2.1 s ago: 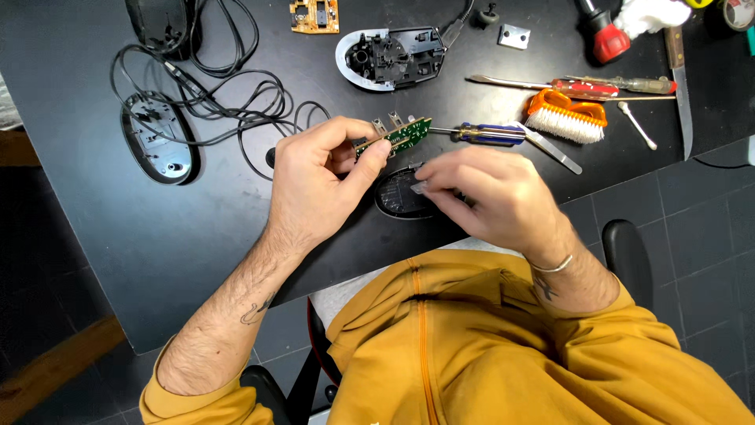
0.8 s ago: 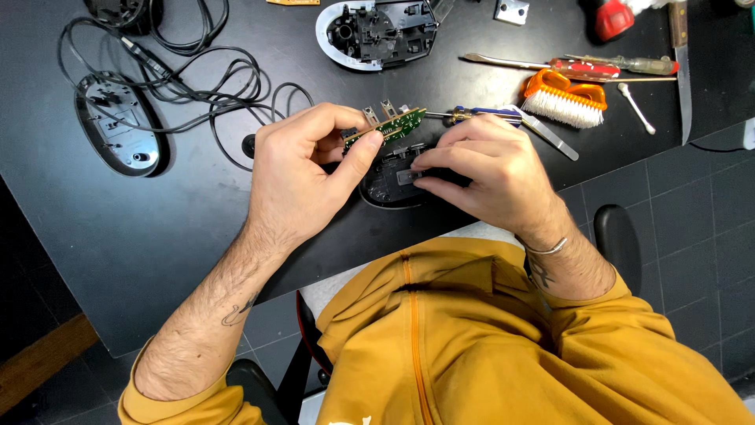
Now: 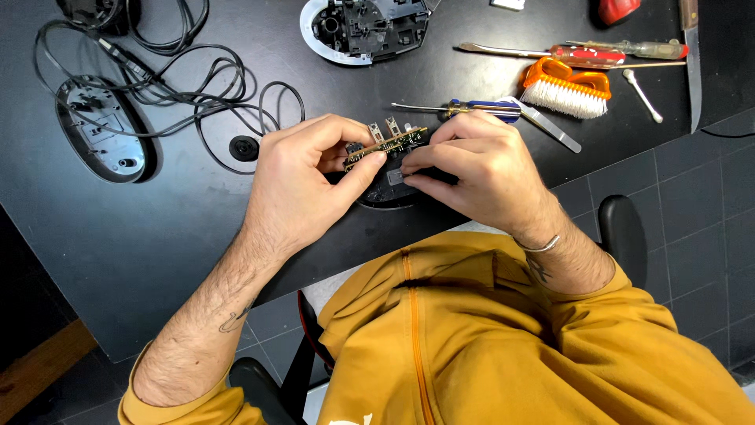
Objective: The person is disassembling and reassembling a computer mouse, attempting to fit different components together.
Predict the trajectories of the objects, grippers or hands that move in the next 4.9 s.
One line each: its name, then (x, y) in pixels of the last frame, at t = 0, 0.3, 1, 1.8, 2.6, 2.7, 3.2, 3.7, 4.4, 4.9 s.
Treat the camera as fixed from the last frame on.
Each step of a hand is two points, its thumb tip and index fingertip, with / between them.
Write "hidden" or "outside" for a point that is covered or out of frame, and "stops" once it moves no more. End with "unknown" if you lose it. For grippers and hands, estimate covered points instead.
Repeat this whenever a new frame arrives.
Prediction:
orange and green circuit board with wires: (386, 144) (386, 145) (387, 145) (387, 145) (411, 183) (408, 183) (401, 186) (409, 188) (406, 178) (403, 182)
left hand: (379, 153)/(374, 147) (378, 153)/(372, 149) (376, 153)/(370, 150) (377, 154)/(372, 150) (397, 188)/(404, 186) (396, 188)/(401, 187) (392, 183)/(400, 183) (376, 183)/(418, 147) (393, 196)/(389, 184) (391, 198)/(386, 188)
right hand: (407, 167)/(411, 164) (408, 166)/(412, 162) (406, 166)/(411, 163) (409, 169)/(410, 161) (429, 200)/(437, 173) (432, 200)/(439, 175) (429, 205)/(436, 181) (432, 200)/(441, 176) (429, 191)/(429, 172) (431, 179)/(427, 171)

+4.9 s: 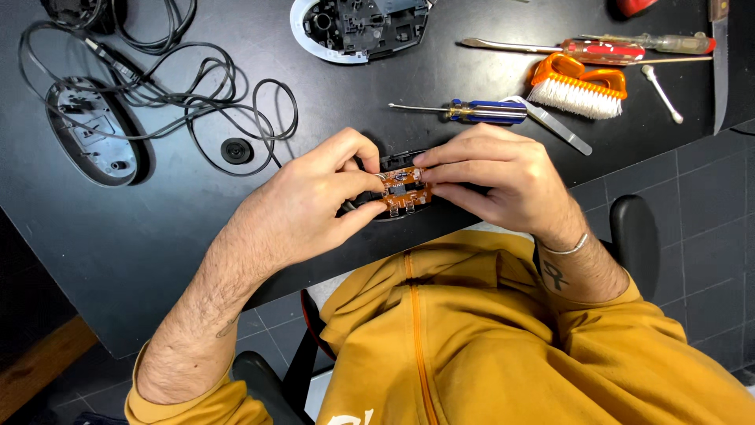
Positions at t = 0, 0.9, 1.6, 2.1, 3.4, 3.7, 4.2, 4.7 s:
left hand: (386, 206)/(381, 196) (375, 197)/(369, 204) (360, 205)/(368, 208) (369, 210)/(355, 205) (361, 201)/(368, 188) (352, 203)/(351, 198) (363, 200)/(362, 197) (377, 199)/(366, 206)
right hand: (427, 187)/(423, 179) (427, 180)/(424, 175) (427, 181)/(429, 180) (422, 179)/(428, 176) (422, 197)/(433, 174) (419, 198)/(430, 173) (418, 201)/(427, 174) (429, 204)/(434, 175)

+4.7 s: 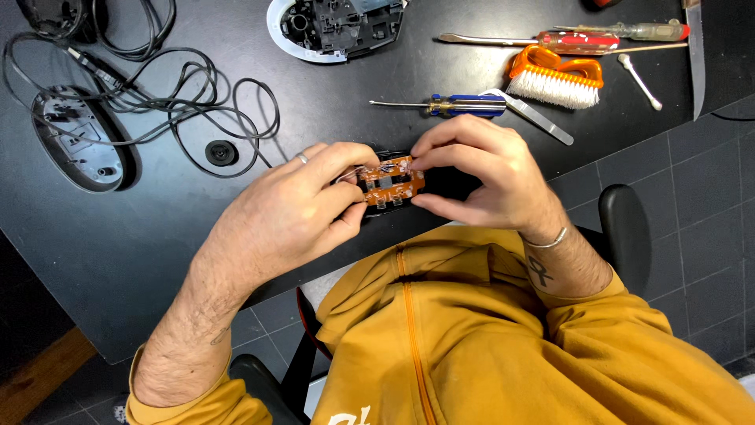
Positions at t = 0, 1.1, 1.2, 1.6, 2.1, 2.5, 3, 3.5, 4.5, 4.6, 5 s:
orange and green circuit board with wires: (388, 182) (394, 181) (394, 181) (389, 183) (367, 187) (368, 186) (372, 186) (372, 186) (366, 190) (362, 199) (349, 211)
black mouse bottom shell: (386, 183) (386, 183) (386, 183) (386, 183) (384, 183) (385, 183) (384, 184) (383, 183) (376, 188) (368, 197) (368, 197)
left hand: (359, 194)/(349, 201) (372, 194)/(359, 198) (369, 194)/(359, 200) (359, 192)/(347, 203) (336, 194)/(328, 203) (338, 196)/(326, 204) (340, 195)/(320, 210) (342, 200)/(336, 195) (320, 179)/(325, 179) (317, 182)/(321, 184) (320, 213)/(325, 218)
right hand: (412, 196)/(415, 167) (417, 189)/(425, 173) (417, 190)/(425, 174) (413, 191)/(420, 172) (406, 190)/(416, 171) (405, 190)/(415, 171) (406, 181)/(413, 172) (405, 179)/(411, 171) (413, 187)/(414, 170) (419, 185)/(409, 173) (352, 241)/(338, 168)

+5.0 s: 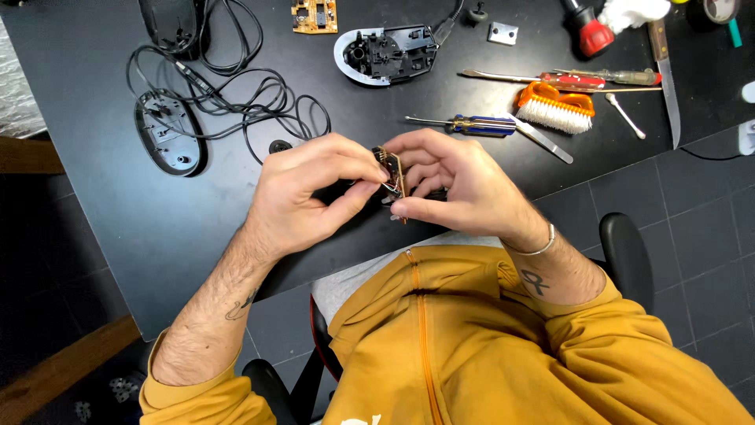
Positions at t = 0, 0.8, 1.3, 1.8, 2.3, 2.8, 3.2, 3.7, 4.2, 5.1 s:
orange and green circuit board with wires: (396, 183) (397, 188) (404, 186) (396, 172) (385, 166) stops
small clear plastic lens: hidden hidden hidden hidden hidden hidden (427, 160) (443, 160) (421, 180) hidden
left hand: (377, 177)/(383, 178) (395, 202)/(402, 161) (392, 198)/(393, 140) (402, 207)/(390, 147) (380, 176)/(386, 143) stops
right hand: (393, 214)/(385, 154) (398, 190)/(381, 161) (410, 199)/(385, 156) (398, 208)/(411, 138) (418, 177)/(416, 175) (420, 172)/(433, 177) (440, 159)/(446, 168) (439, 165)/(442, 153) (421, 175)/(421, 177) (401, 181)/(422, 179)

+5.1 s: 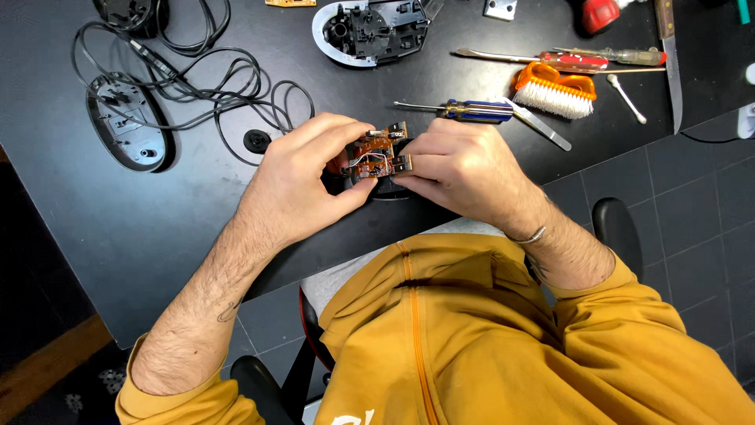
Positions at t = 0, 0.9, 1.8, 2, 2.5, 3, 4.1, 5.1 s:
orange and green circuit board with wires: (375, 153) (378, 158) (405, 167) (412, 170) (418, 158) (417, 151) stops
black mouse bottom shell: (394, 174) (394, 174) (410, 166) (414, 164) (416, 153) (413, 147) stops
left hand: (369, 173)/(371, 135) (370, 177)/(376, 140) (383, 182)/(395, 149) (386, 182)/(403, 146) (402, 178)/(400, 144) (396, 164)/(394, 153) (400, 176)/(388, 151) (398, 186)/(401, 150)
right hand: (391, 174)/(415, 171) (407, 163)/(408, 157) (433, 191)/(446, 156) (439, 185)/(450, 164) (445, 170)/(449, 164) (446, 167)/(447, 159) (445, 156)/(450, 141) (433, 173)/(446, 143)

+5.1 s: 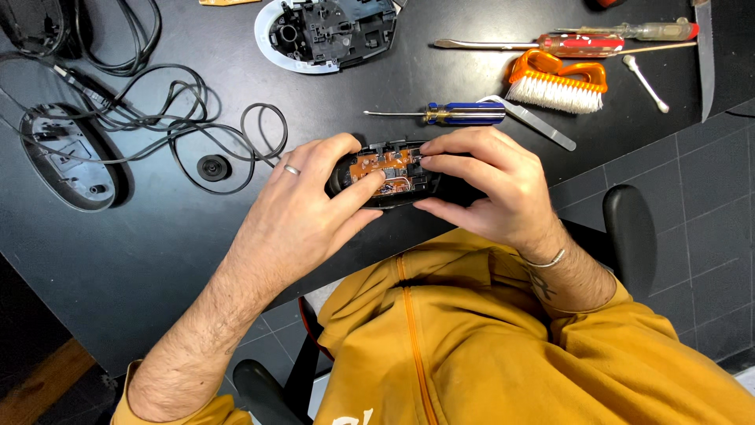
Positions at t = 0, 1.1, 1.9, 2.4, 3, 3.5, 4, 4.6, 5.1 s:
orange and green circuit board with wires: (386, 171) (387, 173) (387, 174) (387, 176) (381, 181) (381, 181) (381, 185) (397, 200) (401, 196)
black mouse bottom shell: (382, 175) (384, 175) (385, 177) (386, 176) (378, 182) (379, 183) (381, 185) (399, 200) (470, 183)
black mouse cable: (168, 120) (168, 120) (168, 120) (168, 120) (168, 120) (168, 120) (168, 124) (181, 126) (251, 114)
left hand: (374, 209)/(373, 174) (372, 209)/(371, 169) (354, 194)/(344, 179) (349, 192)/(348, 188) (359, 204)/(353, 184) (357, 200)/(350, 184) (287, 198)/(320, 167) (361, 140)/(380, 152) (449, 132)/(445, 149)
right hand: (411, 198)/(423, 164) (414, 204)/(430, 159) (412, 198)/(424, 179) (418, 191)/(431, 176) (412, 197)/(416, 186) (412, 196)/(417, 187) (413, 199)/(425, 175) (426, 212)/(438, 171) (444, 201)/(460, 179)

